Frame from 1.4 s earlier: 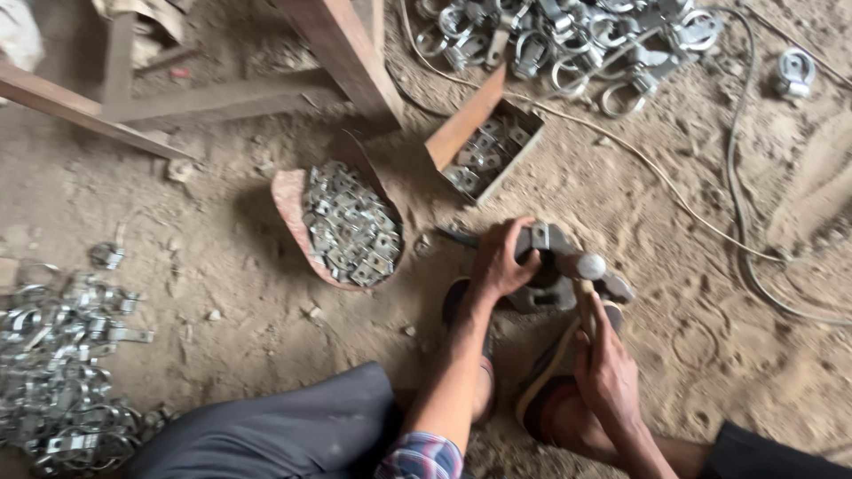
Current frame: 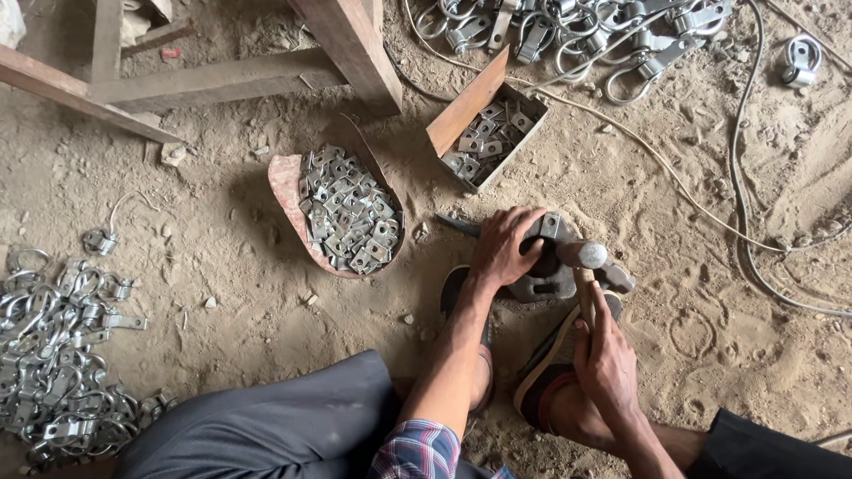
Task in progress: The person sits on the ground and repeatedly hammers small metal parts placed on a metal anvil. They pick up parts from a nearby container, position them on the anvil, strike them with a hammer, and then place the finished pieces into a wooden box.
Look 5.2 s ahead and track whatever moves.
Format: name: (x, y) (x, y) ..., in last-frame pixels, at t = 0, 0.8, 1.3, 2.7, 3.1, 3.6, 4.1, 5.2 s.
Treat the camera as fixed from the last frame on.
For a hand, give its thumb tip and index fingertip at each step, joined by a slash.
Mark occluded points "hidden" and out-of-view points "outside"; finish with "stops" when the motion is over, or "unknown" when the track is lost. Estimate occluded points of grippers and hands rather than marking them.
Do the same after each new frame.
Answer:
hammer with wooden handle: (586, 278) (582, 229) (560, 234) (592, 248) (554, 242) (572, 264) (575, 279) (572, 268)
small metal bracket with hole: (550, 226) (540, 220) (538, 221) (541, 223) (527, 223) (539, 221) stops
left hand: (541, 243)/(541, 208) (510, 226)/(516, 189) (512, 230)/(515, 191) (514, 236)/(508, 189) (510, 237)/(506, 189) (515, 239)/(532, 203) (519, 246)/(535, 225) (509, 228)/(519, 210)
right hand: (580, 324)/(600, 287) (575, 280)/(591, 238) (563, 281)/(576, 235) (577, 299)/(596, 254) (550, 286)/(560, 240) (567, 316)/(578, 273) (568, 324)/(581, 278) (566, 319)/(581, 271)

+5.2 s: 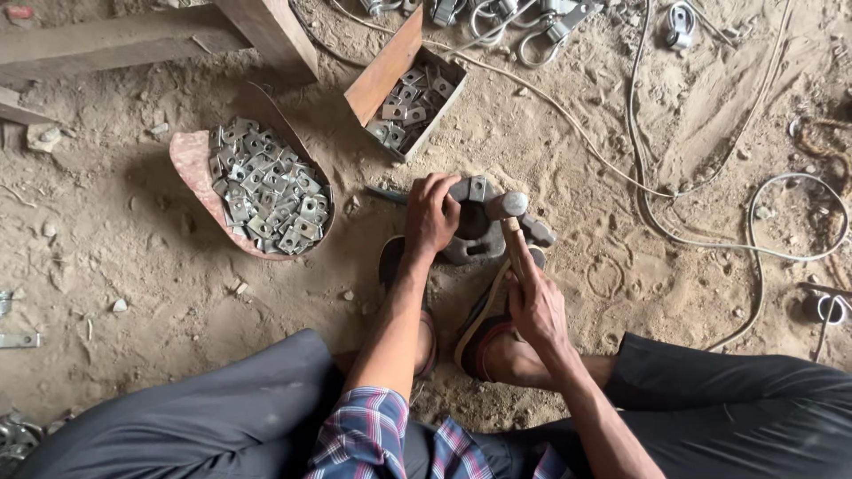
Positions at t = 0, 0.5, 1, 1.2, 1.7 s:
hammer with wooden handle: (511, 226) (494, 209) (517, 235) (518, 239) (525, 239)
left hand: (447, 195)/(455, 176) (445, 201)/(448, 181) (450, 197)/(457, 176) (446, 199)/(452, 173) (487, 204)/(467, 187)
right hand: (510, 276)/(520, 228) (498, 259)/(503, 211) (514, 285)/(526, 240) (511, 286)/(524, 239) (518, 283)/(533, 237)

